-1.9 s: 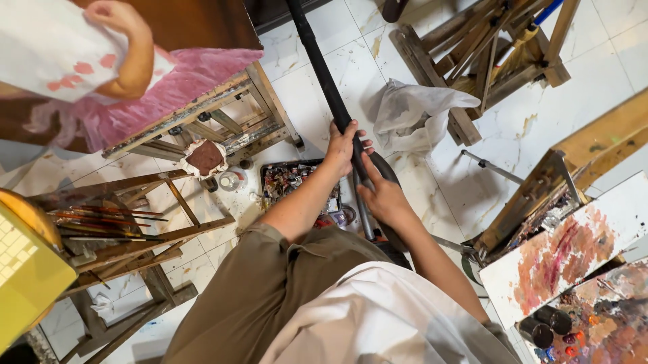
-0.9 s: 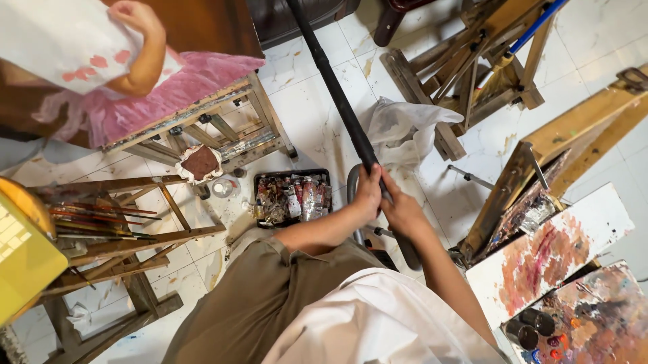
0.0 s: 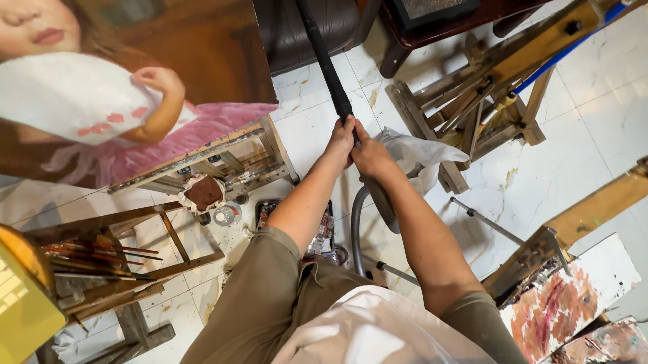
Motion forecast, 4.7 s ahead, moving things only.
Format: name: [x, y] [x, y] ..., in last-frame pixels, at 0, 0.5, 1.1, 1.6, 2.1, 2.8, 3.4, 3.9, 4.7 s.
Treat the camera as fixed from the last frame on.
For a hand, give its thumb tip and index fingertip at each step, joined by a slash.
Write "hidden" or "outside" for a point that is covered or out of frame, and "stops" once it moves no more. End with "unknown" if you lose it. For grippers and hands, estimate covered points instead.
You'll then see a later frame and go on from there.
black vacuum wand with grey hose: [332, 81] [353, 101] [343, 85] [355, 95] [356, 66] [388, 109] [397, 188] [388, 224] [385, 241]
left hand: [349, 115]/[354, 118] [376, 144]/[371, 143] [360, 123]/[360, 124] [375, 139]/[369, 137] [375, 101]/[371, 105] [413, 146]/[395, 146] [421, 224]/[401, 220] [407, 262]/[387, 253] [407, 285]/[392, 276]
right hand: [356, 149]/[359, 119] [377, 174]/[383, 144] [359, 151]/[366, 121] [374, 168]/[381, 141] [378, 132]/[384, 108] [406, 181]/[417, 158] [414, 271]/[423, 241] [396, 319]/[410, 279] [403, 351]/[413, 301]

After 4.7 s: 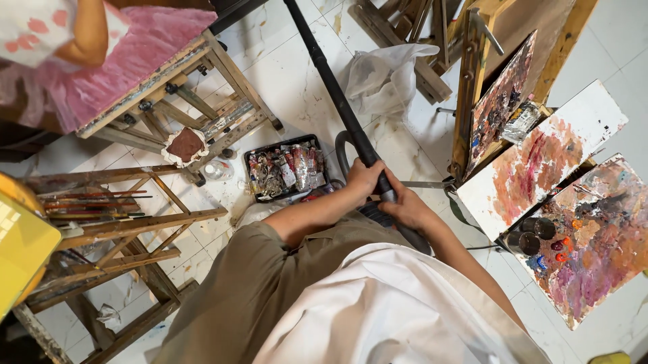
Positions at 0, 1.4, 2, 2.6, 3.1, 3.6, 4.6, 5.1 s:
black vacuum wand with grey hose: [348, 118] [374, 38] [364, 1] [379, 29] [374, 22] [367, 10] outside outside
left hand: [380, 158]/[368, 160] [387, 35]/[382, 38] outside/[368, 13] [412, 78]/[404, 80] [408, 65]/[400, 67] [402, 55]/[396, 60] [378, 22]/[371, 24] [330, 4]/[332, 6]
right hand: [380, 208]/[385, 166] [401, 144]/[414, 97] [379, 69]/[387, 27] [402, 114]/[415, 81] [392, 97]/[399, 52] [387, 91]/[400, 57] [371, 60]/[381, 20] [333, 1]/outside

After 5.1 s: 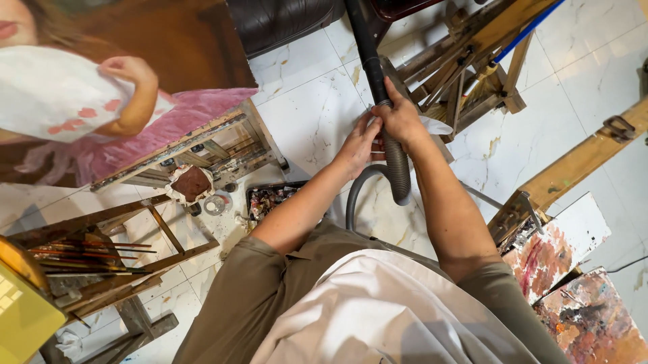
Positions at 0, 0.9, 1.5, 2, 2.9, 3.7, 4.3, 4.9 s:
black vacuum wand with grey hose: [368, 49] [410, 147] [422, 196] [412, 191] [376, 106] outside outside [393, 16]
left hand: [378, 120]/[376, 111] [430, 221]/[427, 187] [348, 209]/[348, 189] [311, 222]/[314, 208] [376, 79]/[377, 94] outside outside [399, 11]/[390, 21]
right hand: [381, 116]/[391, 85] [424, 207]/[432, 174] [420, 218]/[432, 182] [408, 210]/[414, 186] [397, 178]/[405, 146] [401, 57]/[412, 20] [396, 41]/[408, 12] [410, 86]/[423, 54]

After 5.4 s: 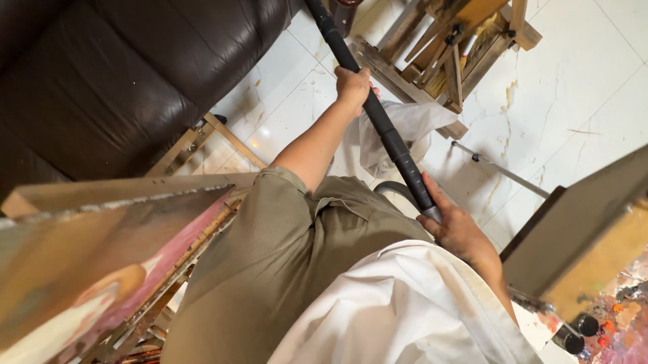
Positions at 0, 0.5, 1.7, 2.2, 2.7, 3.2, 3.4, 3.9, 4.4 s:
black vacuum wand with grey hose: [373, 106] [408, 172] [430, 198] [408, 171] [412, 163] [439, 210] [439, 213] [405, 152] [391, 125]
left hand: [368, 68]/[355, 72] [405, 130]/[390, 129] [432, 164]/[419, 161] [417, 146]/[413, 147] [432, 171]/[417, 167] [463, 227]/[447, 230] [461, 226]/[450, 231] [422, 155]/[415, 159] [409, 135]/[389, 126]
right hand: [419, 220]/[425, 174] [449, 294]/[460, 247] [460, 328]/[473, 288] [427, 274]/[441, 231] [428, 259]/[443, 219] [461, 324]/[481, 280] [459, 321]/[477, 275] [424, 250]/[438, 205] [404, 203]/[419, 161]

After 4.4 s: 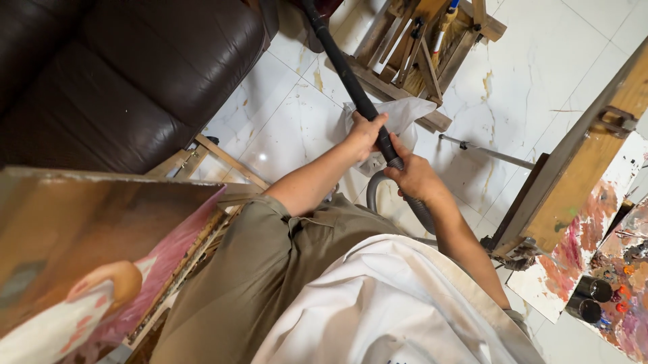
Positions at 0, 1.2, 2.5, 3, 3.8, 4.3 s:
black vacuum wand with grey hose: [364, 105] [376, 54] [411, 134] [408, 153] [401, 140] [421, 171]
left hand: [385, 115]/[366, 113] [395, 74]/[375, 69] [433, 157]/[410, 147] [429, 179]/[406, 167] [420, 158]/[398, 148] [441, 189]/[418, 173]
right hand: [385, 173]/[394, 132] [393, 113]/[406, 78] [421, 207]/[436, 174] [420, 235]/[433, 195] [409, 209]/[423, 177] [447, 271]/[460, 233]

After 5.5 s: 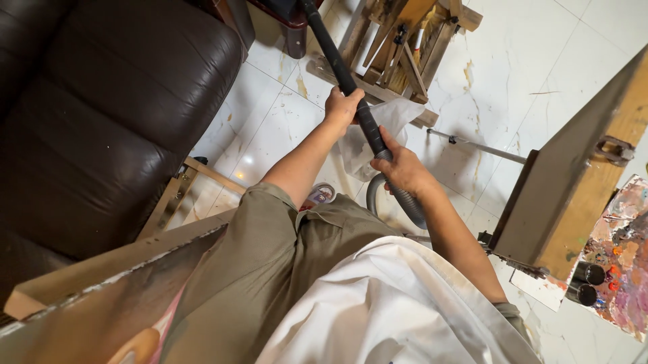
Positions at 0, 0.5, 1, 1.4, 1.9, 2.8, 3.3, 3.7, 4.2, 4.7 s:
black vacuum wand with grey hose: [352, 96] [385, 142] [401, 129] [395, 85] [394, 102] [377, 67] [344, 58] [324, 57] [367, 81] [389, 115]
left hand: [363, 90]/[351, 90] [407, 152]/[387, 147] [417, 148]/[401, 141] [406, 96]/[398, 94] [410, 118]/[390, 103] [382, 93]/[376, 88] [323, 68]/[346, 86] [298, 85]/[322, 95] [320, 92]/[334, 102] [384, 102]/[389, 111]
right hand: [374, 165]/[383, 126] [429, 236]/[433, 194] [417, 231]/[431, 194] [393, 166]/[414, 133] [399, 180]/[416, 149] [371, 116]/[389, 89] [336, 76]/[348, 55] [311, 73]/[330, 56] [358, 147]/[381, 112] [394, 202]/[410, 167]

